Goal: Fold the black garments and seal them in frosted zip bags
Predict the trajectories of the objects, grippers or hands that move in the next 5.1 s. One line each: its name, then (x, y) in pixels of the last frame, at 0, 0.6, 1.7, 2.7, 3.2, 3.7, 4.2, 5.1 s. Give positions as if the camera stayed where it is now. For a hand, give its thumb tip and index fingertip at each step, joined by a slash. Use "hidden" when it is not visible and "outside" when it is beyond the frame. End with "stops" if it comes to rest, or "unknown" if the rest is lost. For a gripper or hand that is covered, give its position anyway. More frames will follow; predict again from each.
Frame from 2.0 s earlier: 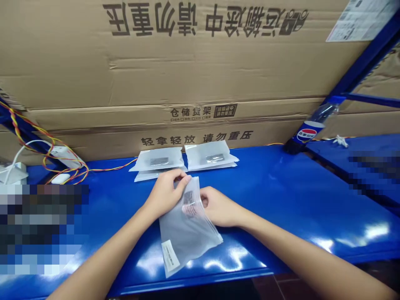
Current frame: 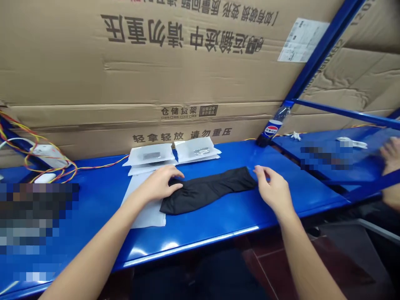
black garment: (208, 189) (222, 196) (212, 208) (215, 207) (215, 207) (226, 210) (227, 203) (222, 195)
left hand: (185, 185)/(183, 182) (210, 226)/(206, 228) (199, 165)/(193, 171) (199, 170)/(193, 171) (201, 169)/(194, 171) (211, 207)/(206, 204) (189, 224)/(193, 224) (194, 194)/(192, 191)
right hand: (254, 169)/(253, 170) (280, 196)/(280, 192) (230, 159)/(233, 162) (232, 163)/(233, 163) (233, 162)/(234, 163) (265, 193)/(260, 192) (285, 208)/(274, 204) (252, 166)/(255, 166)

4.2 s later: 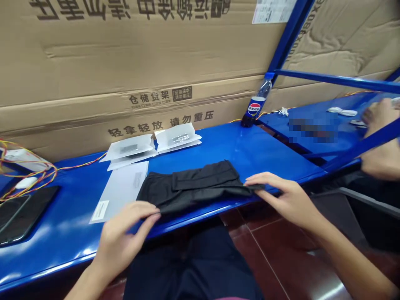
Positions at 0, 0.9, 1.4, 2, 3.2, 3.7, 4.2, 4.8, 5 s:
frosted zip bag: (120, 192) (120, 192) (120, 192) (120, 192) (149, 182) (156, 189) (158, 183) (161, 188) (162, 187)
black garment: (195, 190) (197, 182) (191, 188) (171, 190) (227, 190) (163, 213) (161, 199) (169, 193) (174, 190)
left hand: (154, 214)/(159, 213) (165, 185)/(166, 181) (165, 187)/(166, 184) (154, 180)/(161, 176) (141, 199)/(161, 179) (151, 209)/(171, 175) (147, 211)/(173, 183) (145, 211)/(154, 210) (148, 212)/(156, 212)
right hand: (253, 188)/(243, 186) (227, 150)/(232, 150) (214, 170)/(221, 170) (164, 200)/(164, 199) (217, 185)/(221, 171) (166, 211)/(149, 208) (158, 192)/(154, 188) (165, 203)/(159, 205) (163, 203)/(163, 209)

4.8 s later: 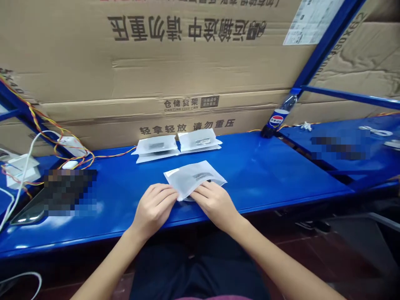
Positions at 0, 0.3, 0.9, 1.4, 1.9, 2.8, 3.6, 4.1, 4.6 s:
frosted zip bag: (194, 179) (195, 178) (183, 177) (182, 175) (239, 130) (233, 141) stops
left hand: (176, 198)/(184, 198) (178, 200)/(185, 200) (161, 195)/(167, 199) (159, 192)/(165, 192) (168, 194)/(170, 192) (182, 197)/(178, 185) (181, 199)/(177, 182) unknown
right hand: (193, 194)/(186, 196) (191, 194)/(189, 200) (210, 179)/(207, 181) (187, 178)/(176, 172) (244, 136)/(232, 128) (190, 196)/(199, 177) (188, 197)/(197, 176) (189, 197)/(196, 179) (189, 197)/(196, 179)

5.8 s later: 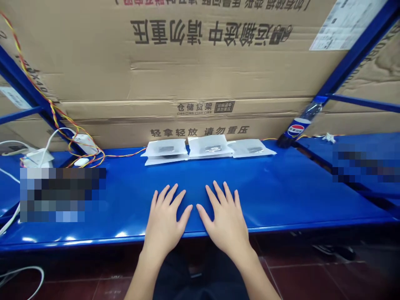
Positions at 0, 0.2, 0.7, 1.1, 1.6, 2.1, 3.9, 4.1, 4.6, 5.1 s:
frosted zip bag: (251, 148) (251, 148) (251, 148) (250, 143) (208, 175) (193, 197) (182, 191) (182, 196) (159, 195) (157, 191)
black garment: hidden hidden hidden hidden hidden hidden hidden (204, 186) (209, 192) (217, 190)
left hand: (189, 205)/(185, 191) (188, 205)/(185, 191) (188, 204)/(185, 191) (187, 205)/(186, 191) (168, 191)/(169, 178) (196, 165)/(195, 169) (193, 159)/(193, 167) (190, 157)/(189, 167) (178, 162)/(175, 166) (203, 172)/(201, 170)
right hand: (199, 204)/(206, 186) (198, 205)/(206, 186) (250, 149)/(250, 156) (258, 139)/(257, 139) (211, 154)/(210, 147) (191, 166)/(197, 172) unknown

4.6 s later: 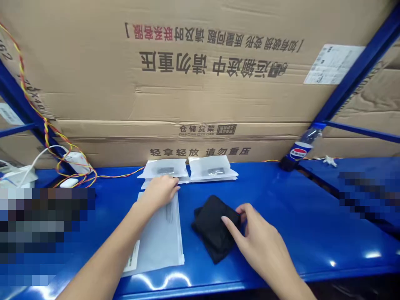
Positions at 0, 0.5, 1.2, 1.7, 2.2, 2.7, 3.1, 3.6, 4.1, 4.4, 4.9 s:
black garment: (216, 227) (226, 225) (228, 219) (231, 219) (245, 209) (236, 235) (220, 245) (219, 235) (220, 242) (221, 241) (224, 236)
left hand: (180, 187)/(176, 192) (210, 203)/(206, 198) (193, 218)/(191, 207) (207, 213)/(202, 212) (199, 219)/(197, 227) (218, 221)/(219, 214) (207, 194)/(202, 197) (205, 189)/(198, 189) (206, 190)/(199, 190) (206, 189)/(199, 190) (210, 192)/(203, 192)
right hand: (222, 215)/(230, 213) (245, 207)/(243, 209) (280, 205)/(277, 199) (270, 206)/(270, 200) (300, 221)/(292, 219) (277, 223)/(269, 211) (262, 207)/(258, 206) (240, 183)/(240, 183) (243, 188)/(243, 188) (243, 187)/(244, 188) (259, 188)/(258, 188)

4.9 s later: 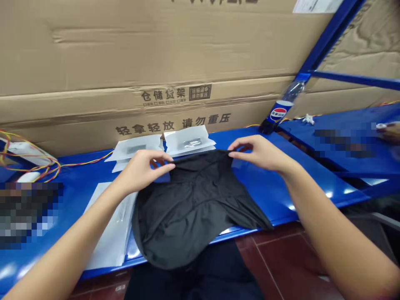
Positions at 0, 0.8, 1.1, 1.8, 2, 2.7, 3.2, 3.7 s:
black garment: (193, 207) (196, 213) (194, 197) (216, 194) (192, 203) (199, 201) (182, 212) (197, 249)
left hand: (176, 168)/(172, 169) (141, 238)/(146, 236) (153, 186)/(156, 185) (173, 223)/(182, 219) (173, 224)/(181, 221) (173, 229)/(181, 223) (136, 219)/(136, 206) (120, 230)/(137, 212)
right hand: (228, 156)/(230, 156) (269, 206)/(261, 199) (234, 174)/(234, 172) (243, 160)/(247, 153) (210, 184)/(210, 176) (221, 190)/(222, 186) (174, 229)/(177, 195) (216, 247)/(185, 225)

